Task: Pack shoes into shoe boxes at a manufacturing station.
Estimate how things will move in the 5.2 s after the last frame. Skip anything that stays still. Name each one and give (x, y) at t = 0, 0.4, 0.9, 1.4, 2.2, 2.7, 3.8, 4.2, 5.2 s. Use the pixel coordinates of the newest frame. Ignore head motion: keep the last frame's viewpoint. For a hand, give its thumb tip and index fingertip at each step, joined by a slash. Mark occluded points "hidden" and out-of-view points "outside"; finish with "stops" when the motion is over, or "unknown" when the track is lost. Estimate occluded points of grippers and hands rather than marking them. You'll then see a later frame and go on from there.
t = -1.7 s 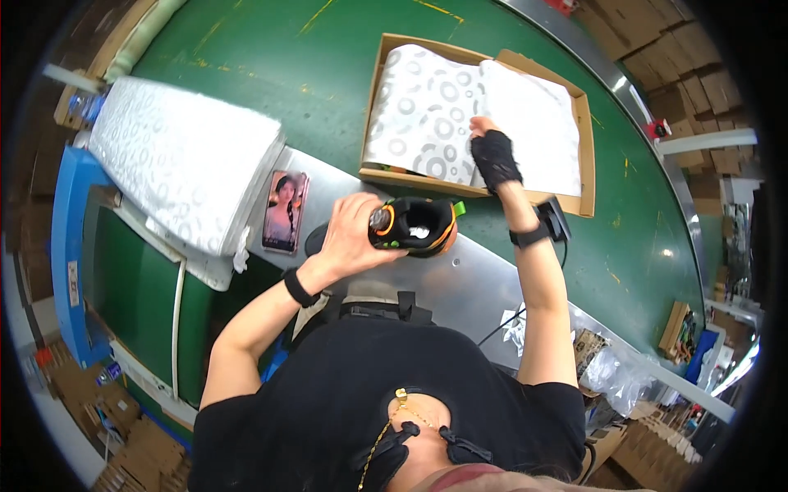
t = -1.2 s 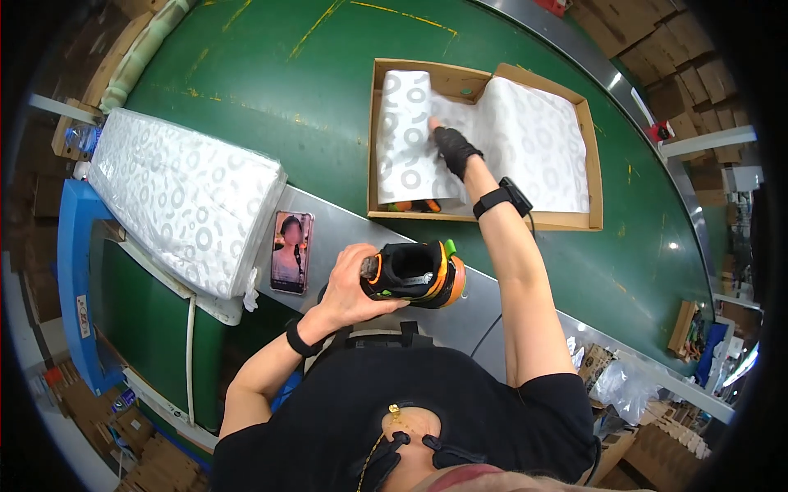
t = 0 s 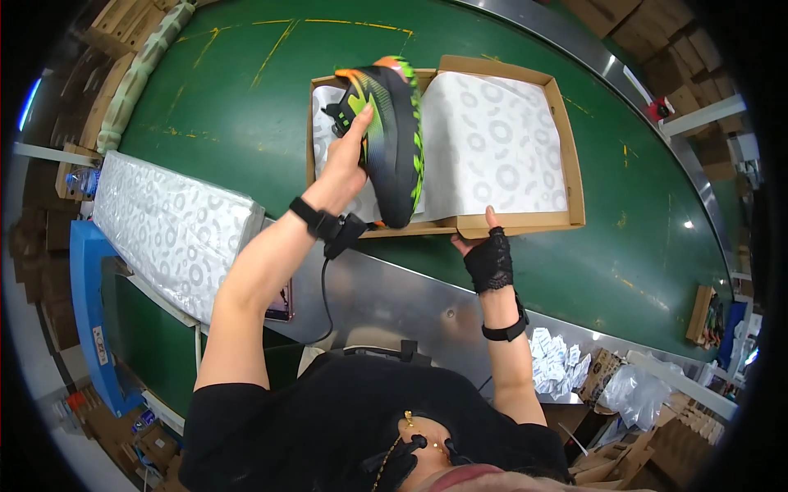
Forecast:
black, green and orange sneaker: (384, 138) (440, 167) hidden hidden hidden hidden hidden hidden hidden
brown cardboard shoe box: (446, 150) (484, 160) (444, 186) (301, 282) (150, 435) (150, 435) hidden hidden hidden
left hand: (376, 114)/(384, 117) (428, 150)/(430, 160) (392, 189)/(383, 196) (350, 190)/(377, 192) (284, 337)/(269, 316) (364, 330)/(348, 296) (367, 329)/(351, 297) (369, 326)/(353, 294) (356, 315)/(342, 285)
right hand: (484, 218)/(479, 214) (494, 249)/(497, 246) (492, 271)/(481, 242) (513, 284)/(523, 248) (496, 284)/(506, 274) (496, 284)/(505, 274) (501, 284)/(517, 274) (465, 331)/(483, 322) (448, 327)/(464, 322)

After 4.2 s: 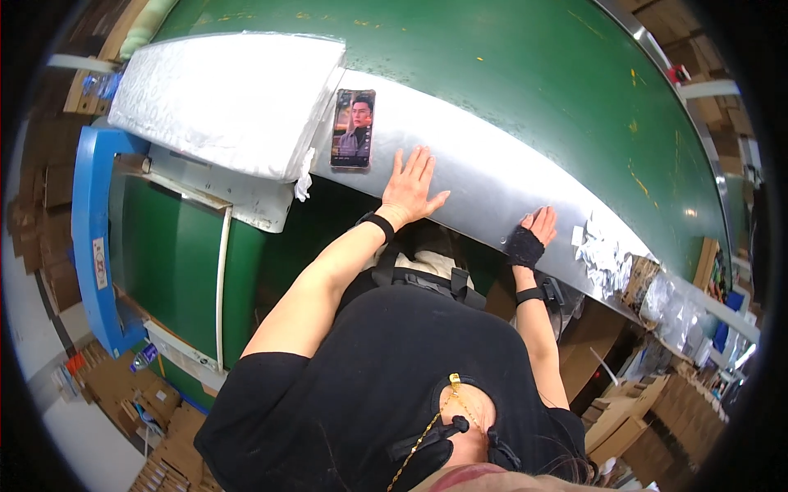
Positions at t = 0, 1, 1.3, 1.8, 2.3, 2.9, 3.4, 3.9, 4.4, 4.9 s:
left hand: (446, 194)/(432, 159) (430, 185)/(419, 150) (437, 185)/(427, 151) (448, 191)/(436, 157) (445, 196)/(432, 159) unknown
right hand: (529, 217)/(545, 208) (511, 213)/(528, 207) (518, 216)/(533, 211) (527, 223)/(538, 217) (533, 224)/(544, 216) (533, 224)/(544, 217) unknown

